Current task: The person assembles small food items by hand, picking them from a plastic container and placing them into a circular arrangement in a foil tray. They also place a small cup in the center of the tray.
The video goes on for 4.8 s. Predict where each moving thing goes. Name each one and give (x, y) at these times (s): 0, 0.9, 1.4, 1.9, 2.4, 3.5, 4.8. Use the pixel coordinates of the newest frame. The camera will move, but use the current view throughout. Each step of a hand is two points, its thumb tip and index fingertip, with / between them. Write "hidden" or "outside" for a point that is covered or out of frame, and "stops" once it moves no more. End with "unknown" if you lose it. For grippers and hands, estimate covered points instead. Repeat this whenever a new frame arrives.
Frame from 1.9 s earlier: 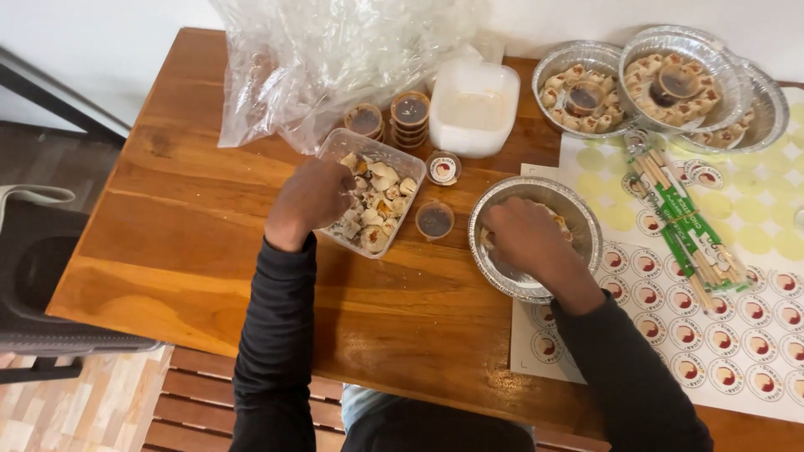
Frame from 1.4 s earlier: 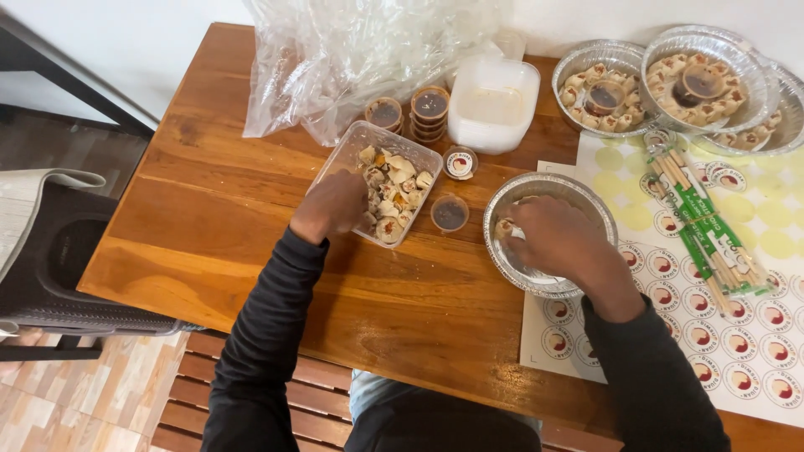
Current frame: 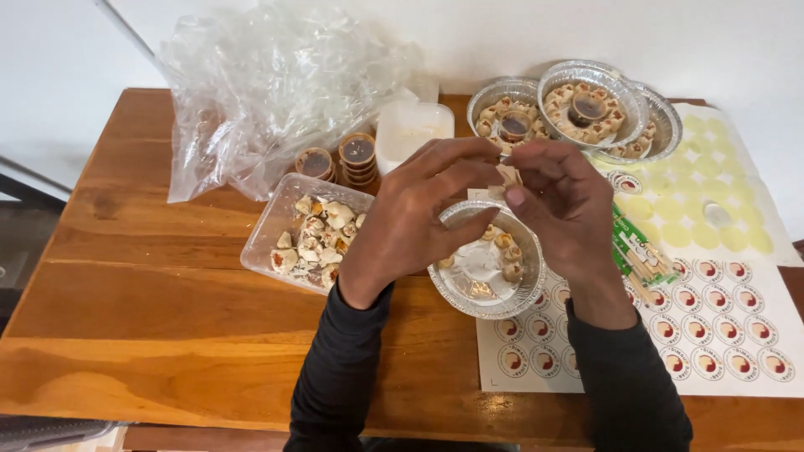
small pale dumpling: (507, 175) (501, 195) (501, 203) (496, 181) (508, 191) (512, 206) (512, 199)
left hand: (495, 209)/(507, 179) (502, 209)/(500, 182) (500, 211)/(502, 191) (500, 194)/(495, 157) (489, 193)/(502, 170) (497, 210)/(502, 188) (501, 200)/(500, 181)
right hand: (508, 191)/(514, 149) (514, 202)/(517, 176) (508, 213)/(517, 188) (520, 205)/(525, 158) (508, 208)/(526, 180) (514, 213)/(519, 192) (514, 209)/(517, 179)

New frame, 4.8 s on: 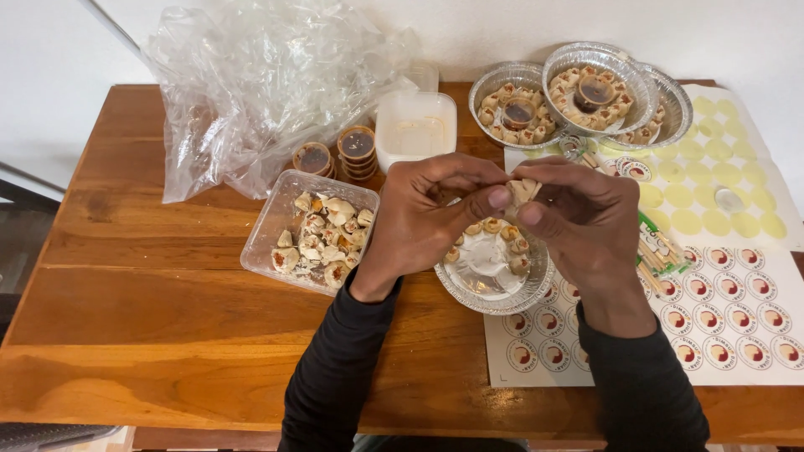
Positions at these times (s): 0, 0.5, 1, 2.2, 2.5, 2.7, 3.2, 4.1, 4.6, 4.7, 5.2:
left hand: (511, 198)/(510, 177) (508, 192)/(509, 170) (519, 225)/(520, 201) (520, 211)/(517, 188) (514, 214)/(515, 193) (516, 213)/(517, 192) (512, 211)/(518, 191) (508, 207)/(514, 199) (505, 206)/(511, 192) (506, 208)/(511, 192) (513, 216)/(513, 188)
right hand: (523, 205)/(525, 173) (535, 201)/(526, 173) (531, 213)/(521, 190) (527, 204)/(519, 182) (525, 206)/(517, 186) (528, 205)/(523, 184) (525, 204)/(520, 183) (520, 206)/(515, 187) (520, 206)/(517, 187) (518, 205)/(516, 186) (520, 200)/(518, 174)

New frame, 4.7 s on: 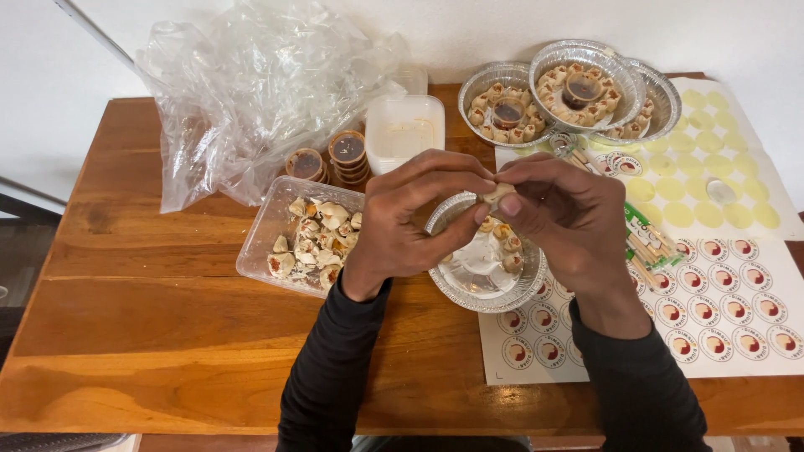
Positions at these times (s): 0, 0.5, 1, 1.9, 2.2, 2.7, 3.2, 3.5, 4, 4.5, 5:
small pale dumpling: (498, 196) (495, 197) (481, 179) (499, 195) (505, 199) (505, 201) (502, 206) (498, 202) (449, 265) hidden hidden
left hand: (491, 204)/(495, 188) (499, 212)/(496, 184) (470, 186)/(475, 151) (488, 195)/(491, 175) (487, 203)/(494, 180) (496, 210)/(491, 190) (495, 214)/(489, 197) (485, 206)/(485, 191) (342, 156)/(337, 134) (261, 164)/(253, 146) (308, 211)/(305, 206)
right hand: (506, 201)/(503, 183) (508, 197)/(505, 170) (499, 204)/(509, 158) (500, 206)/(509, 183) (513, 203)/(516, 178) (512, 204)/(514, 182) (507, 209)/(506, 189) (504, 210)/(506, 187) (460, 267)/(472, 271) (457, 269)/(460, 272) (448, 278)/(453, 271)

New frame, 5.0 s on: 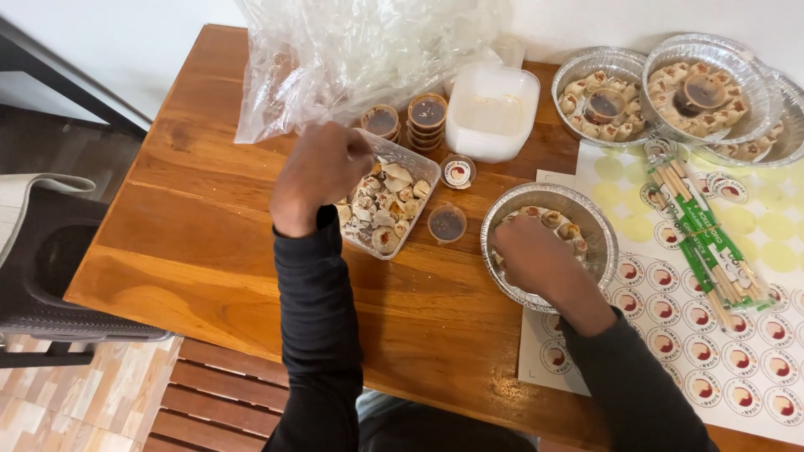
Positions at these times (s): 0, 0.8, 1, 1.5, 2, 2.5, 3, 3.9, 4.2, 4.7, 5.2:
small pale dumpling: hidden (365, 165) (377, 169) (611, 166) (598, 153) (595, 155) (601, 170) (605, 180) (609, 182) (609, 164) (614, 185)
left hand: (383, 169)/(379, 164) (341, 194)/(348, 185) (377, 173)/(381, 164) (624, 173)/(652, 146) (602, 172)/(615, 133) (593, 164)/(607, 138) (595, 173)/(608, 154) (606, 176)/(615, 151) (608, 178)/(616, 154) (612, 180)/(618, 143) (611, 177)/(617, 161)
right hand: (503, 267)/(510, 261) (521, 269)/(520, 252) (533, 249)/(529, 232) (637, 159)/(623, 138) (602, 163)/(628, 136) (588, 181)/(625, 159) (594, 183)/(638, 159) (616, 184)/(621, 169) (619, 182)/(624, 167) (616, 183)/(631, 153) (616, 191)/(627, 170)

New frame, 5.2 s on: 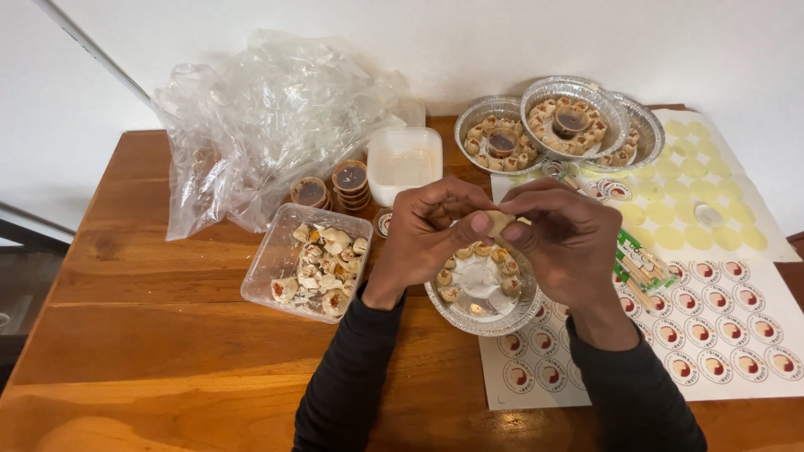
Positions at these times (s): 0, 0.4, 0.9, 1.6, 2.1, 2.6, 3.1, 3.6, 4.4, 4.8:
small pale dumpling: (499, 223) (498, 227) (498, 226) (499, 226) (491, 222) (497, 216) (492, 230) (492, 238) (491, 221) (489, 213)
left hand: (492, 219)/(495, 203) (491, 224)/(496, 213) (494, 229)/(494, 202) (490, 222)/(492, 205) (499, 242)/(500, 199) (508, 242)/(502, 197) (488, 225)/(485, 210) (483, 234)/(485, 221) (482, 220)/(482, 203) (496, 230)/(490, 197)
right hand: (503, 227)/(507, 208) (503, 229)/(505, 211) (506, 227)/(506, 212) (508, 226)/(509, 210) (514, 214)/(512, 203) (502, 226)/(508, 210) (500, 232)/(500, 216) (496, 238)/(498, 226) (492, 235)/(494, 208) (500, 228)/(499, 202)

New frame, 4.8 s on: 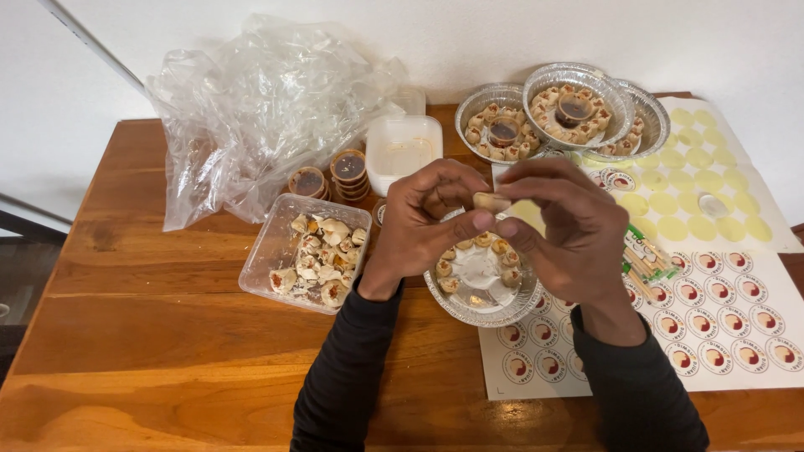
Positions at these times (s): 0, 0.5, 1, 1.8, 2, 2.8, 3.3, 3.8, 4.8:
small pale dumpling: (490, 202) (482, 194) (493, 198) (501, 211) (497, 210) (505, 219) (500, 226) (498, 228) (506, 224)
left hand: (497, 219)/(490, 186) (480, 207)/(476, 185) (484, 205)/(492, 184) (495, 210)/(493, 189) (494, 219)/(493, 191) (498, 222)/(493, 203) (509, 245)/(506, 210) (514, 245)/(507, 217) (499, 237)/(498, 223)
right hand: (501, 218)/(500, 191) (539, 185)/(555, 181) (491, 232)/(507, 179) (503, 211)/(502, 196) (505, 209)/(501, 194) (515, 218)/(508, 199) (517, 213)/(515, 203) (509, 215)/(507, 209) (515, 215)/(506, 207)

